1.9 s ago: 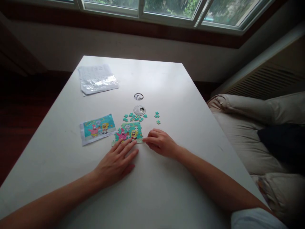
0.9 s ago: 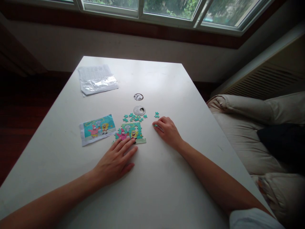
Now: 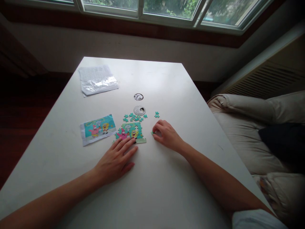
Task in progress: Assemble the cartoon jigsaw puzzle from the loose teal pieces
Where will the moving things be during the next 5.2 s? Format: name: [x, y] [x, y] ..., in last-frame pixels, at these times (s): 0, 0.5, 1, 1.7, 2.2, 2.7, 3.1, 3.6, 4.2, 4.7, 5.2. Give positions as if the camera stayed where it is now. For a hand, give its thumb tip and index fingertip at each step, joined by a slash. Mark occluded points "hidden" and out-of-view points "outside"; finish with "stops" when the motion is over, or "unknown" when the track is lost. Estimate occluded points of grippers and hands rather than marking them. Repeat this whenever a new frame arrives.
teal puzzle piece: [157, 116] [157, 116] [157, 116] [157, 116] [157, 116] [157, 116] [157, 116] [150, 121] [151, 126] [154, 131] [145, 135]
left hand: [133, 162]/[138, 149] [132, 162]/[138, 149] [133, 162]/[138, 149] [133, 166]/[140, 158] [134, 167]/[141, 157] [133, 164]/[139, 152] stops
right hand: [155, 134]/[155, 133] [153, 132]/[152, 130] [151, 133]/[152, 131] [151, 132]/[152, 130] [151, 133]/[151, 131] [150, 134]/[151, 132] [158, 123]/[158, 116] [153, 127]/[150, 121] [153, 127]/[150, 125] [154, 131]/[155, 131] [147, 135]/[146, 132]

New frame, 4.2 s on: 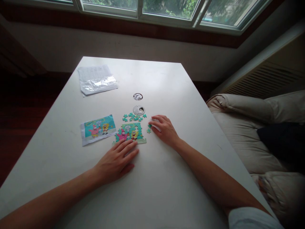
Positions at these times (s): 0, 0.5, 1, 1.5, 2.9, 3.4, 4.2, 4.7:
teal puzzle piece: [150, 126] [153, 130] [145, 135] [147, 134] [152, 130] [150, 128] [144, 136] [144, 136]
right hand: [153, 127]/[149, 125] [153, 131]/[154, 131] [146, 135]/[145, 132] [147, 133]/[147, 133] [156, 130]/[150, 130] [152, 129]/[150, 128] [147, 135]/[146, 135] [147, 136]/[142, 134]

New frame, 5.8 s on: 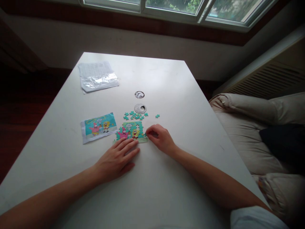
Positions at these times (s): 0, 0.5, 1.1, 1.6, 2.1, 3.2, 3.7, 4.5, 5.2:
partly assembled cartoon jigsaw puzzle: [130, 132] [130, 132] [130, 133] [132, 139] [132, 138] [126, 135] stops
teal puzzle piece: [145, 135] [145, 135] [153, 127] [155, 124] hidden [156, 124] stops
teal puzzle piece: hidden hidden hidden hidden hidden [143, 133] [143, 134] [146, 133] [166, 139]
left hand: [133, 162]/[140, 151] [133, 163]/[139, 151] [132, 162]/[140, 151] [133, 165]/[140, 158] [133, 165]/[139, 157] [129, 156]/[135, 152] stops
right hand: [149, 135]/[147, 135] [148, 135]/[144, 134] [155, 127]/[151, 127] [158, 123]/[154, 123] [148, 125]/[145, 124] [147, 138]/[143, 137] [146, 136]/[143, 132] [147, 133]/[145, 134] [169, 142]/[164, 137]

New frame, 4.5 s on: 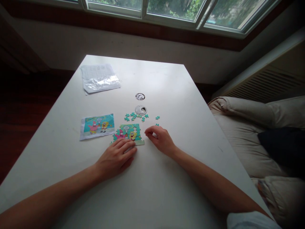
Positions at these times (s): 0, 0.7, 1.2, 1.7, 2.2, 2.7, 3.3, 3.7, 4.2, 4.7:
teal puzzle piece: [147, 134] [166, 140] [165, 134] [166, 124] [167, 124] [159, 128] [144, 137] stops
right hand: [148, 134]/[146, 135] [169, 143]/[164, 138] [166, 136]/[163, 133] [167, 127]/[164, 124] [168, 127]/[168, 125] [161, 126]/[158, 123] [144, 136]/[145, 135] [143, 136]/[142, 135] stops

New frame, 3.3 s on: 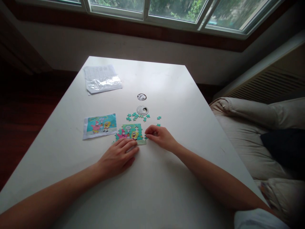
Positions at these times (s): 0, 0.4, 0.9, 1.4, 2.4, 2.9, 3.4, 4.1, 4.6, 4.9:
right hand: [146, 136]/[146, 135] [145, 136]/[144, 135] [145, 137]/[144, 136] [145, 139]/[145, 136] [149, 134]/[147, 135] [147, 143]/[145, 144] [146, 142]/[144, 143] [146, 139]/[144, 134] [145, 139]/[144, 135] [144, 140]/[143, 137]

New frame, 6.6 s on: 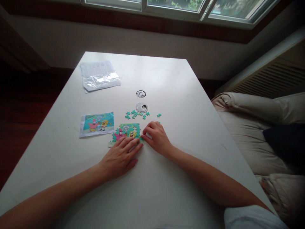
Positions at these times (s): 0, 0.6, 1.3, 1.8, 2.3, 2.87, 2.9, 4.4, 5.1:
partly assembled cartoon jigsaw puzzle: [126, 135] [126, 135] [120, 135] stops
teal puzzle piece: [141, 139] [141, 139] [135, 137] stops
left hand: [137, 158]/[143, 146] [137, 160]/[143, 147] [136, 159]/[141, 146] [133, 153]/[138, 144] stops
right hand: [142, 135]/[144, 135] [142, 136]/[145, 134] [143, 129]/[143, 130] [136, 116]/[134, 116] [128, 114]/[126, 113] [127, 114]/[126, 114] [128, 114]/[126, 113] [132, 119]/[132, 117] [134, 113]/[134, 111]

